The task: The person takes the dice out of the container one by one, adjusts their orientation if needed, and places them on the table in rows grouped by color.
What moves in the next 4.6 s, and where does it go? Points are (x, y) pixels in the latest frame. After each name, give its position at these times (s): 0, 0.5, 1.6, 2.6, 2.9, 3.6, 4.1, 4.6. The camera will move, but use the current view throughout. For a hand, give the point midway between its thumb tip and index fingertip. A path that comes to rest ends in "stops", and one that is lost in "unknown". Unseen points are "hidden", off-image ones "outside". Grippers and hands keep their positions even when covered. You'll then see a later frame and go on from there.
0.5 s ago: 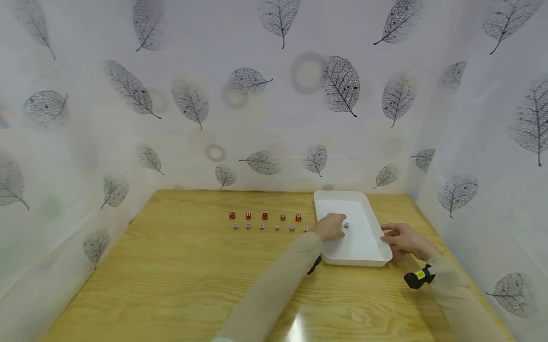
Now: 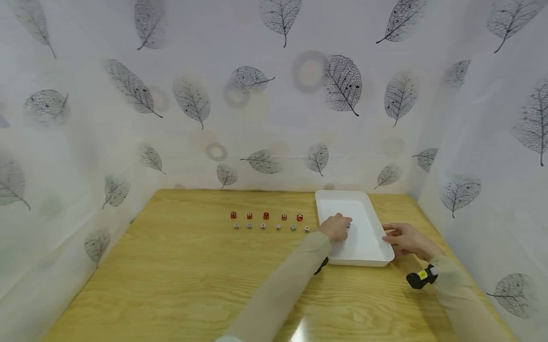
small white die: (348, 225) hidden (335, 230) (306, 222) (293, 222) (263, 219) (244, 214) (227, 216)
left hand: (349, 227) (343, 235) (336, 233) (307, 227) (294, 227) (264, 221) (245, 216) (228, 221)

